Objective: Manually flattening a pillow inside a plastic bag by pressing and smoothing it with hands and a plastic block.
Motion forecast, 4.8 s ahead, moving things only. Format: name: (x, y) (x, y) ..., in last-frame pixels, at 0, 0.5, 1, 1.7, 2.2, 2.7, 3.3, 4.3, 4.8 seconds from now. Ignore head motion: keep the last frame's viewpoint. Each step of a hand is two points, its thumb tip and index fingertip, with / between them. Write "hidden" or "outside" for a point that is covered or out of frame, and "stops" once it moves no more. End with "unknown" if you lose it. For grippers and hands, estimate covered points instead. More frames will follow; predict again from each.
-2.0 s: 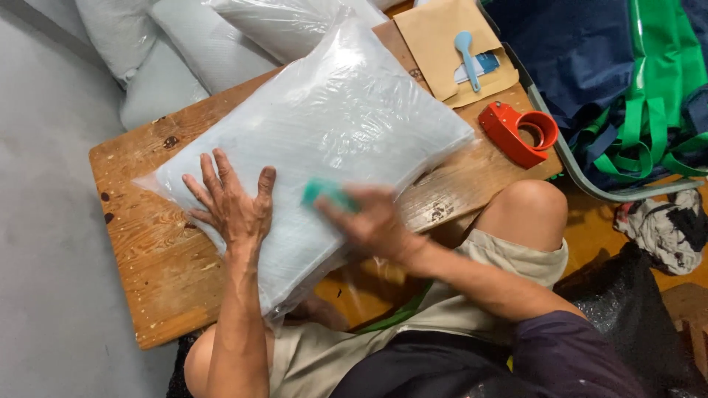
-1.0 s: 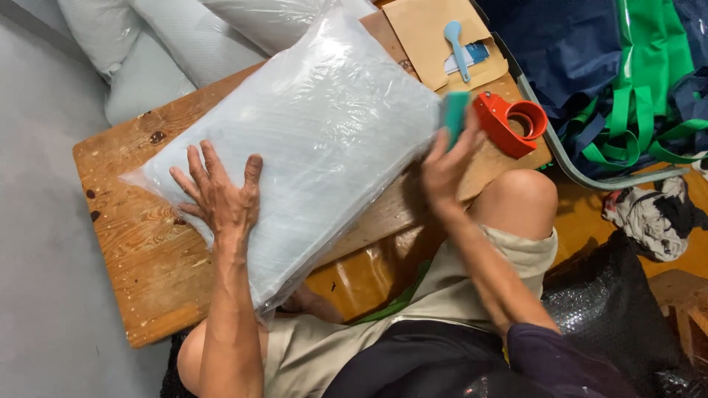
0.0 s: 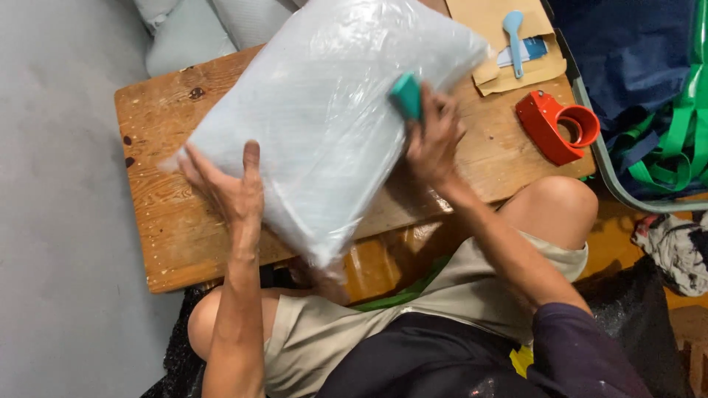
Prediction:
white pillow in clear plastic bag: (330, 116) (331, 115) (328, 118) (326, 119) (328, 119) (328, 118) (340, 115) (317, 112) (314, 114)
teal plastic block: (409, 99) (341, 256) (329, 160) (288, 210) (302, 69) (272, 220) (232, 213) (229, 106) (251, 15)
left hand: (259, 142)/(185, 143) (271, 179)/(261, 203) (238, 213)/(243, 210) (210, 232)/(253, 187) (210, 222)/(249, 189) (210, 221)/(255, 189) (328, 191)/(283, 184) (323, 193)/(253, 185) (321, 189)/(258, 183)
right hand: (409, 119)/(423, 86) (349, 271)/(337, 247) (337, 175)/(328, 160) (294, 229)/(280, 205) (320, 88)/(315, 73) (292, 217)/(272, 210) (251, 219)/(234, 212) (255, 124)/(236, 105) (279, 14)/(256, 13)

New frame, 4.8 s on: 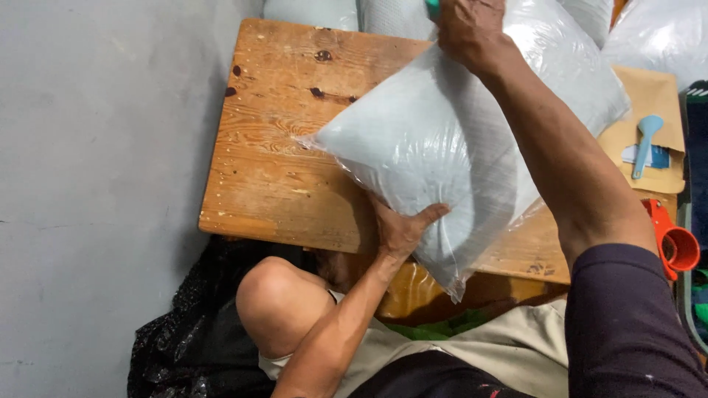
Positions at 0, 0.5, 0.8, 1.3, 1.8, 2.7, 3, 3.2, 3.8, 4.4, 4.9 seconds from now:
white pillow in clear plastic bag: (470, 130) (473, 129) (469, 131) (478, 131) (480, 132) (486, 133) (473, 132) (485, 139) (489, 134) stops
teal plastic block: (436, 8) (311, 120) outside (334, 100) (356, 113) (336, 117) (518, 25) (458, 108) (573, 109) (520, 183) (422, 293)
left hand: (443, 205)/(369, 169) (444, 210)/(374, 179) (448, 210)/(372, 180) (442, 208)/(373, 171) (453, 219)/(387, 177) (448, 219)/(391, 171) (419, 204)/(439, 214) (376, 199)/(386, 180) (426, 172)/(380, 153) (418, 166)/(378, 153) (424, 162)/(385, 154)
right hand: (463, 19)/(441, 8) (322, 114)/(310, 122) (534, 14)/outside (361, 98)/(349, 94) (371, 122)/(371, 111) (349, 117)/(341, 113) (523, 45)/(528, 31) (463, 129)/(462, 104) (572, 129)/(590, 105) (536, 203)/(544, 182) (436, 307)/(429, 287)

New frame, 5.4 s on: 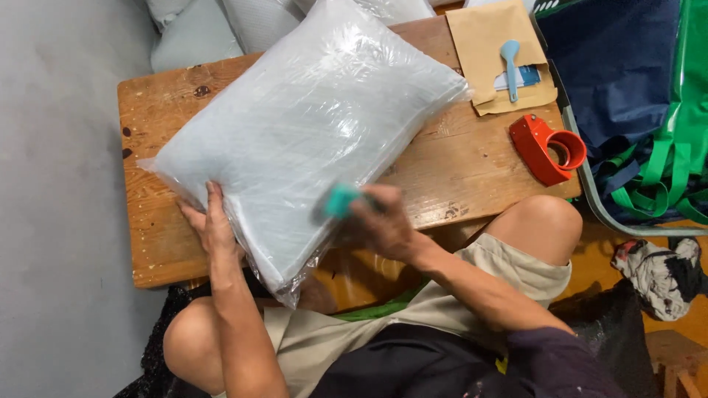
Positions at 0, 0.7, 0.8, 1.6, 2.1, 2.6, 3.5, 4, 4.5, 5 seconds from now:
teal plastic block: (347, 203) (462, 91) (469, 107) (448, 103) (354, 96) (321, 96) (275, 108) (254, 99) (243, 71) outside
left hand: (214, 183)/(179, 197) (210, 170)/(195, 173) (209, 174)/(192, 177) (352, 170)/(271, 120) (351, 185)/(269, 132) (362, 189)/(273, 139) (357, 167)/(285, 124) (360, 167)/(285, 122) (366, 171)/(285, 125) (368, 174)/(284, 126)
right hand: (366, 213)/(367, 189) (464, 91)/(460, 81) (471, 104)/(468, 91) (447, 113)/(451, 111) (368, 119)/(349, 100) (337, 125)/(320, 97) (287, 128)/(264, 96) (264, 121)/(247, 97) (249, 84)/(240, 76) (389, 2)/(385, 5)

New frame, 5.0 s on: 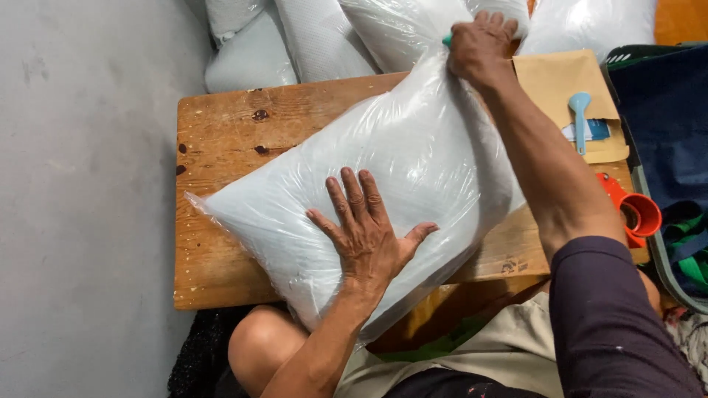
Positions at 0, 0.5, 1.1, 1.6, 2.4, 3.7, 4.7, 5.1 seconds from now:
white pillow in clear plastic bag: (371, 193) (373, 187) (380, 198) (389, 186) (418, 167) (416, 175) (413, 167) (409, 170)
teal plastic block: (450, 41) (482, 117) (512, 238) (467, 104) (583, 207) (438, 278) (443, 266) (567, 198)
left hand: (439, 225)/(362, 171) (435, 219)/(362, 169) (396, 197)/(340, 149) (358, 235)/(324, 219) (412, 212)/(383, 174) (413, 235)/(334, 197) (417, 248)/(374, 231) (411, 247)/(368, 233)
right hand: (466, 47)/(458, 47) (489, 111)/(491, 134) (520, 245)/(519, 221) (454, 113)/(466, 102) (566, 211)/(620, 198) (435, 296)/(445, 273) (444, 272)/(452, 252) (549, 208)/(591, 180)

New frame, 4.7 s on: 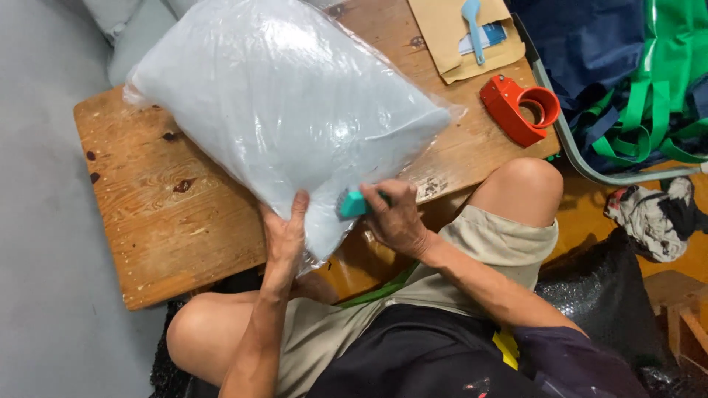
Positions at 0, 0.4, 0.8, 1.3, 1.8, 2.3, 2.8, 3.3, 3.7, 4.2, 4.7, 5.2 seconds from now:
white pillow in clear plastic bag: (288, 111) (284, 114) (284, 116) (255, 142) (251, 139) (252, 141) (228, 145) (216, 153) stops
teal plastic block: (360, 202) (449, 105) (437, 120) (381, 229) (304, 235) (390, 43) (346, 245) (335, 88) (307, 62) (342, 63) (376, 198) (249, 44)
left hand: (306, 187)/(277, 184) (300, 187)/(272, 187) (293, 194)/(267, 192) (286, 186)/(230, 148) (228, 182)/(228, 157) (247, 189)/(231, 159) (302, 158)/(258, 119) (295, 166)/(248, 129) (303, 178)/(252, 148) (297, 188)/(250, 150) (292, 197)/(230, 130) (296, 204)/(229, 137)
right hand: (366, 209)/(361, 187) (436, 120)/(465, 81) (435, 129)/(434, 130) (387, 246)/(379, 216) (299, 256)/(288, 247) (393, 56)/(392, 56) (355, 256)/(342, 236) (340, 106)/(342, 73) (311, 81)/(306, 47) (343, 70)/(341, 59) (375, 215)/(377, 180) (256, 59)/(237, 31)

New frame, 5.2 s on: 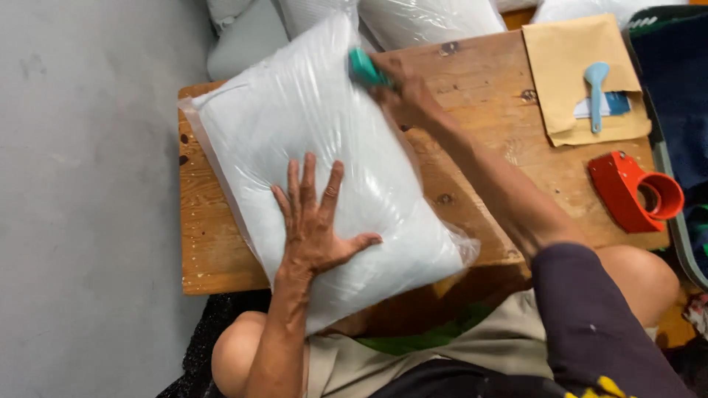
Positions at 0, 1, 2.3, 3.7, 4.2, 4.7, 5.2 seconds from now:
white pillow in clear plastic bag: (321, 177) (319, 190) (345, 164) (354, 167) (354, 176) (347, 173) (371, 179)
teal plastic block: (367, 70) (465, 304) (391, 293) (399, 288) (449, 266) (531, 136) (552, 172)
left hand: (383, 242)/(340, 164) (300, 203)/(262, 163) (338, 206)/(303, 214) (357, 244)/(389, 236) (413, 256)/(409, 250) (396, 267)/(392, 254) (310, 233)/(330, 202)
right hand: (370, 85)/(360, 56) (474, 326)/(459, 286) (399, 312)/(396, 283) (405, 312)/(402, 273) (445, 282)/(464, 257) (528, 135)/(527, 129) (537, 201)/(568, 156)

